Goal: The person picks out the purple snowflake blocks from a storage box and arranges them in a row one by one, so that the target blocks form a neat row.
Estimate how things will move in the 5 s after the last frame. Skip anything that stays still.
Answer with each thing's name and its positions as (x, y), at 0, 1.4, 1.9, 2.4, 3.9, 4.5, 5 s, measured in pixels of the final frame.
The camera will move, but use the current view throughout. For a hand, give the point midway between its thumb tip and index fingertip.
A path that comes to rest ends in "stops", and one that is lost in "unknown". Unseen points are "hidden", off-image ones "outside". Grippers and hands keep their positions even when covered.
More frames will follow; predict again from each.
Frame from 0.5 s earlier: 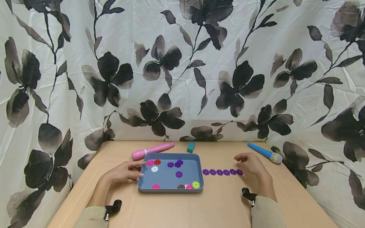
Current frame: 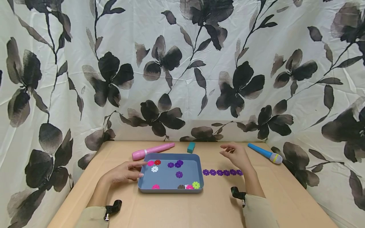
purple snowflake block: (179, 174) (179, 174) (179, 174) (179, 175) (179, 178) (180, 178) (188, 167)
right hand: (220, 150) (180, 164) (176, 174) (177, 177) (176, 180) (177, 180) (186, 166)

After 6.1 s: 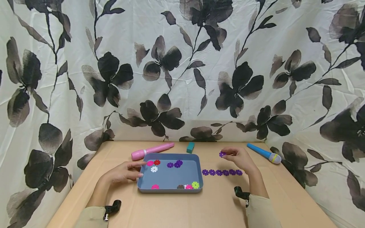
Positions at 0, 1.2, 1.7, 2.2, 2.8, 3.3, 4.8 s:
purple snowflake block: (222, 154) (244, 167) (246, 171) stops
right hand: (222, 155) (245, 167) (247, 172) (241, 163) (222, 151) (203, 151) (177, 167)

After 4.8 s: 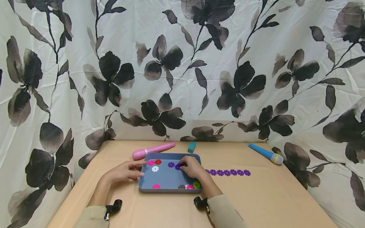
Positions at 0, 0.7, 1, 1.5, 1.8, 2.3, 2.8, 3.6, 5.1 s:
purple snowflake block: (180, 165) (181, 167) (181, 168) (181, 166) (184, 163) (196, 158) (214, 150) (240, 154) (253, 171)
right hand: (178, 167) (178, 171) (178, 172) (178, 168) (182, 165) (194, 159) (212, 151) (240, 153) (254, 172)

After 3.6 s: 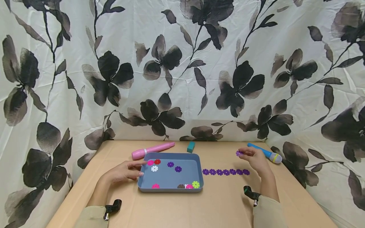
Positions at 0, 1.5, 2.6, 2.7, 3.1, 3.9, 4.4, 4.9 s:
purple snowflake block: (239, 153) (252, 170) (249, 171) stops
right hand: (239, 153) (254, 171) (221, 147) (216, 147) (198, 153) (179, 162) (174, 170) (176, 174)

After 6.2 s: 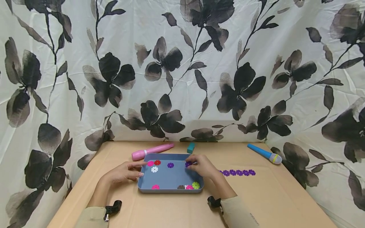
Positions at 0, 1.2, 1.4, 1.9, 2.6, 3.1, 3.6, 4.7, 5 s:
purple snowflake block: (188, 164) (230, 146) (236, 147) (246, 151) (252, 156) stops
left hand: (142, 170) (148, 166) stops
right hand: (185, 165) (229, 146) (235, 146) (245, 151) (252, 156) (253, 159) (251, 157) (215, 139) (202, 144)

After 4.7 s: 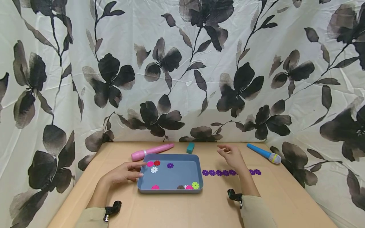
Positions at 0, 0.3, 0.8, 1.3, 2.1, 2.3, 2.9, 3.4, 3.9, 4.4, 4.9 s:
purple snowflake block: (170, 165) (170, 165) (170, 165) (170, 165) (171, 167) (172, 168) (174, 170) (175, 170) (202, 157) (225, 153) (244, 156)
right hand: (217, 149) (202, 153) (187, 160) (173, 160) (168, 170) (169, 171) (171, 173) (172, 171) (200, 158) (224, 153) (244, 156)

